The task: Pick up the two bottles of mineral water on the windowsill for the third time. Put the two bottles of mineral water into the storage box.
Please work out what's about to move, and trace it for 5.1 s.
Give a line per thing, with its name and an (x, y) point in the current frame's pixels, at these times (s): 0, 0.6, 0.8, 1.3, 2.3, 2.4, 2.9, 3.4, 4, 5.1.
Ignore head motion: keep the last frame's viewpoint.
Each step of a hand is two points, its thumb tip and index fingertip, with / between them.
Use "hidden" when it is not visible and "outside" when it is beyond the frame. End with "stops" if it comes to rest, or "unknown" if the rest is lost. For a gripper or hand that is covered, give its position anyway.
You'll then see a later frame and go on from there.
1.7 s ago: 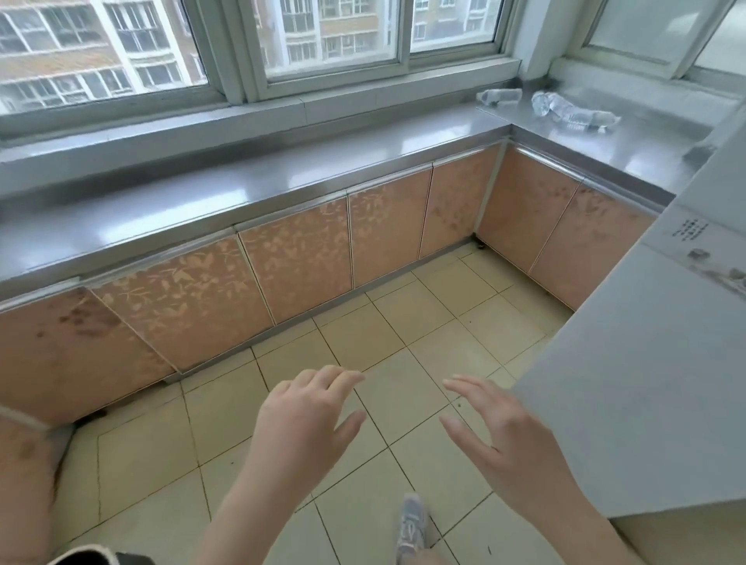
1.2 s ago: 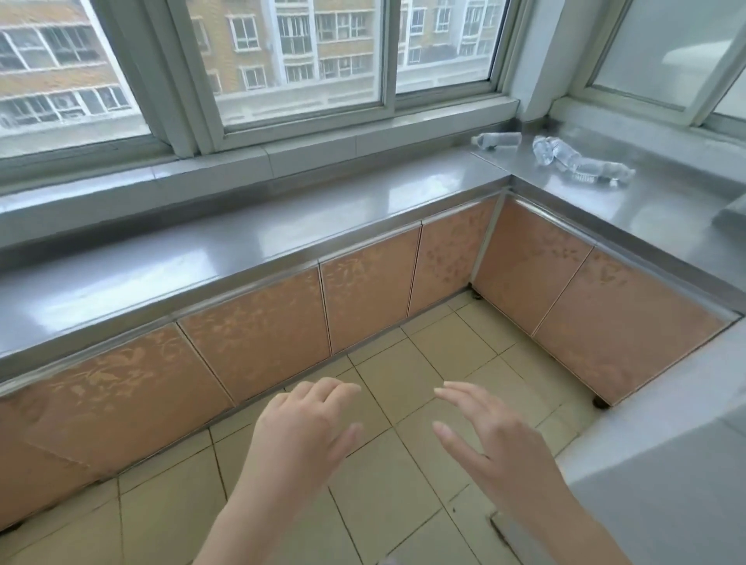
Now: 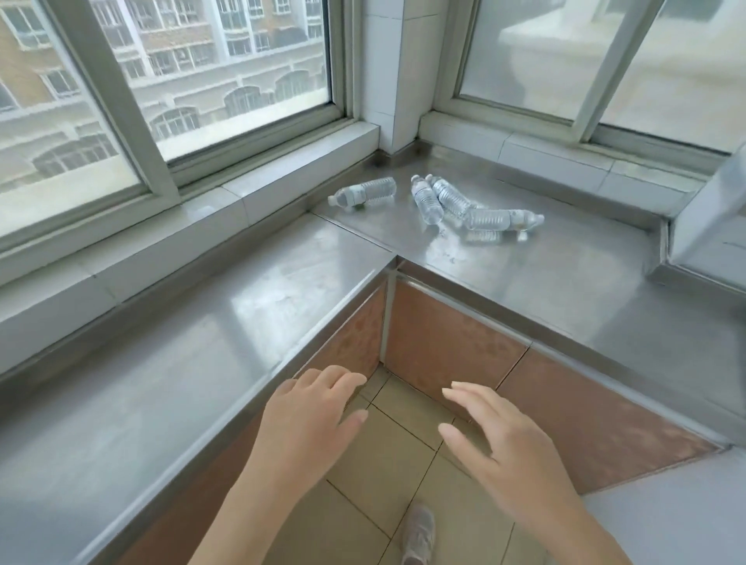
clear water bottle with white cap: (427, 200) (427, 200) (427, 200) (427, 200) (409, 197) (410, 197) (410, 194) (408, 168) (384, 221) hidden
clear water bottle with white cap: (450, 198) (450, 198) (450, 198) (450, 198) (433, 204) (432, 204) (436, 201) (434, 177) (399, 199) hidden
left hand: (367, 416)/(366, 386) (443, 249)/(440, 236) (445, 229)/(442, 218) (443, 181)/(436, 171) (422, 191)/(401, 179) (423, 191)/(399, 180) (423, 191)/(403, 176) (425, 166)/(394, 141) (411, 215)/(361, 181) unknown
right hand: (447, 431)/(436, 393) (501, 246)/(489, 240) (493, 221)/(489, 216) (472, 195)/(472, 193) (430, 194)/(440, 193) (426, 197)/(436, 193) (432, 197)/(442, 185) (431, 176)/(441, 155) (410, 211)/(405, 166) unknown

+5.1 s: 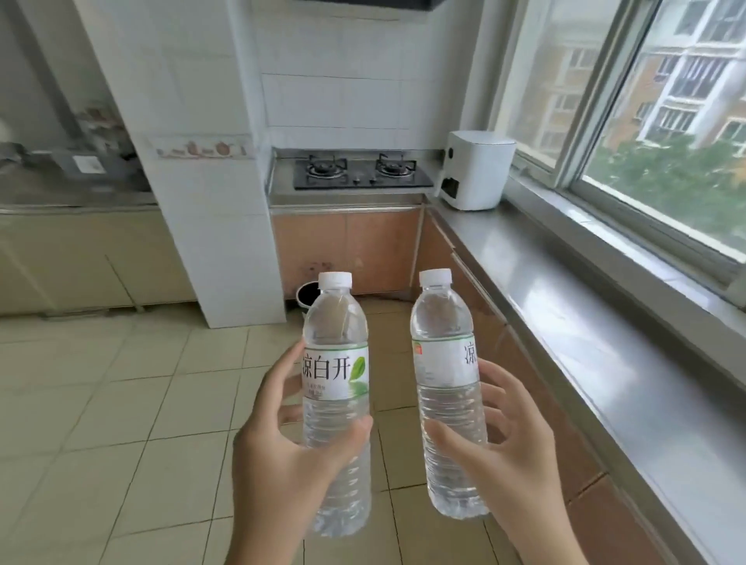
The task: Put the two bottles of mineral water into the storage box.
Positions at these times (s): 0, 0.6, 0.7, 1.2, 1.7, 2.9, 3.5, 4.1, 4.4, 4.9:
clear water bottle with white cap: (337, 405) (219, 279) (205, 268) (128, 230) (60, 195) outside (50, 116) (93, 121) (97, 135) (104, 152)
clear water bottle with white cap: (448, 394) (294, 255) (278, 241) (194, 205) (119, 177) (44, 132) (92, 124) (113, 126) (119, 138) (116, 149)
left hand: (375, 438)/(311, 350) (249, 285)/(183, 246) (236, 272)/(170, 238) (152, 231)/(96, 204) (84, 195)/(31, 169) outside (57, 117)/(35, 98) (94, 120)/(81, 106) (99, 133)/(89, 121) (100, 146)/(98, 142)
right hand: (429, 439)/(469, 372) (290, 284)/(297, 244) (277, 269)/(281, 232) (195, 225)/(200, 195) (118, 191)/(124, 169) (36, 141)/(44, 124) (82, 129)/(96, 116) (97, 128)/(116, 122) (101, 140)/(120, 132) (100, 147)/(115, 141)

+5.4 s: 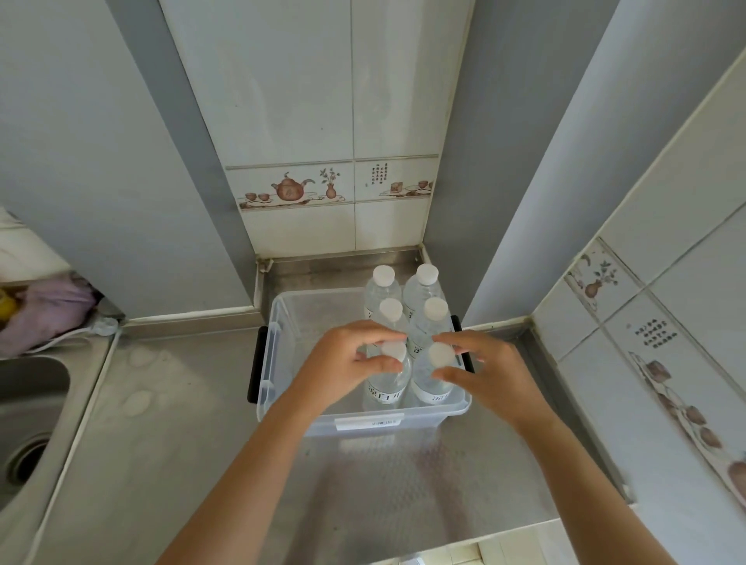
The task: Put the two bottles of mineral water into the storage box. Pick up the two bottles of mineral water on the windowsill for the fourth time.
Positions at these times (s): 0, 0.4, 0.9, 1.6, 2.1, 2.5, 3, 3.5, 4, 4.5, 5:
left hand: (401, 367)/(407, 335) (408, 359)/(398, 340) (405, 367)/(402, 340) (404, 363)/(401, 332) (405, 387)/(393, 349) outside/(473, 514) outside unknown
right hand: (433, 376)/(433, 343) (425, 369)/(435, 346) (427, 367)/(433, 345) (431, 371)/(441, 336) (505, 432)/(505, 391) outside/(634, 538) outside unknown

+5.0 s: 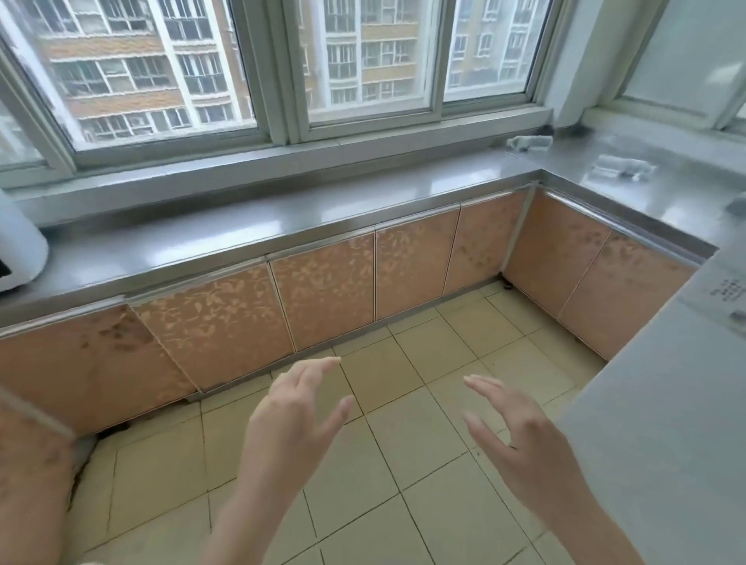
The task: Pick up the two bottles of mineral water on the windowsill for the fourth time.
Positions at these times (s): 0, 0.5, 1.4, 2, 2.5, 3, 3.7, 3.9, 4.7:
clear water bottle with white cap: (624, 165) (624, 165) (624, 165) (624, 165) (624, 165) (624, 164) (588, 162) (587, 158) (573, 159)
left hand: (353, 397)/(342, 359) (447, 244)/(439, 225) (514, 145)/(514, 137) (566, 133)/(566, 127) (578, 130)/(578, 126) (581, 135)/(581, 134) (538, 151)/(540, 144) (535, 151)/(551, 151) (550, 143)/(532, 145)
right hand: (467, 416)/(458, 377) (505, 252)/(499, 240) (539, 156)/(539, 153) (594, 138)/(594, 134) (607, 139)/(610, 139) (605, 153)/(611, 160) (584, 155)/(598, 155) (585, 151)/(593, 151) (567, 153)/(577, 156)

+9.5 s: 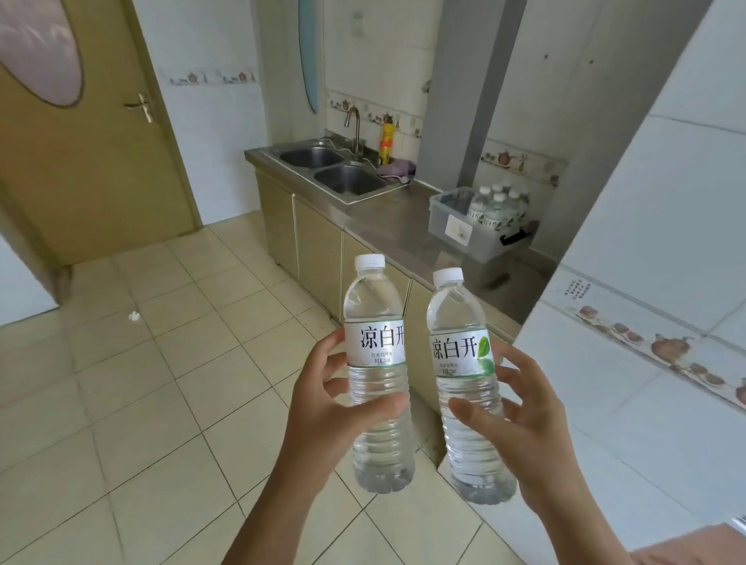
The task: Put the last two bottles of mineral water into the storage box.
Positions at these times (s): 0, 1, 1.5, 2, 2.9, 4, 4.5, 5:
clear water bottle with white cap: (467, 386) (381, 159) (443, 133) (474, 112) (481, 156) (480, 160) (476, 130) (476, 130)
clear water bottle with white cap: (378, 375) (360, 178) (424, 150) (466, 142) (469, 172) (471, 174) (474, 176) (475, 184)
left hand: (405, 407)/(355, 326) (365, 190)/(360, 164) (428, 161)/(424, 138) (465, 153)/(467, 133) (469, 175)/(474, 167) (471, 180)/(476, 167) (471, 182)/(480, 171) (470, 202)/(480, 191)
right hand: (452, 413)/(483, 351) (393, 212)/(413, 185) (444, 174)/(469, 157) (474, 148)/(498, 137) (485, 184)/(493, 176) (487, 185)/(494, 180) (489, 155)/(496, 143) (482, 170)/(483, 165)

